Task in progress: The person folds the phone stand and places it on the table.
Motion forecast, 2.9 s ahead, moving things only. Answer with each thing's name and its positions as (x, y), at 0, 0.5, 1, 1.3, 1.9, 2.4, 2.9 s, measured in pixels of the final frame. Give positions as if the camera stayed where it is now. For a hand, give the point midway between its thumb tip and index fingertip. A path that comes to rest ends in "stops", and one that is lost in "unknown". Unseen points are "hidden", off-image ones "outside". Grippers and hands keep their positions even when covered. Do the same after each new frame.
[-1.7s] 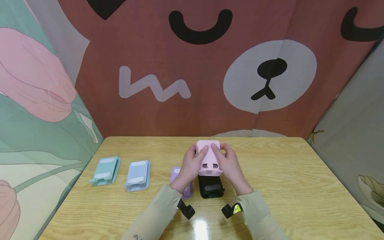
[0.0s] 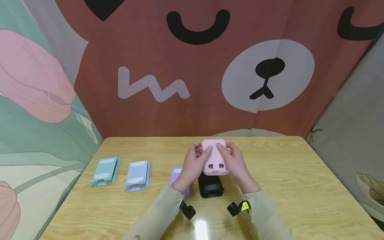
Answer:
pink phone stand: (215, 157) (223, 158) (230, 162) (233, 167) (236, 174) (236, 177) hidden
left hand: (209, 147) (203, 144) (200, 143) (198, 143) (194, 138) (190, 131) unknown
right hand: (221, 145) (229, 146) (236, 151) (238, 155) (239, 164) (239, 169) unknown

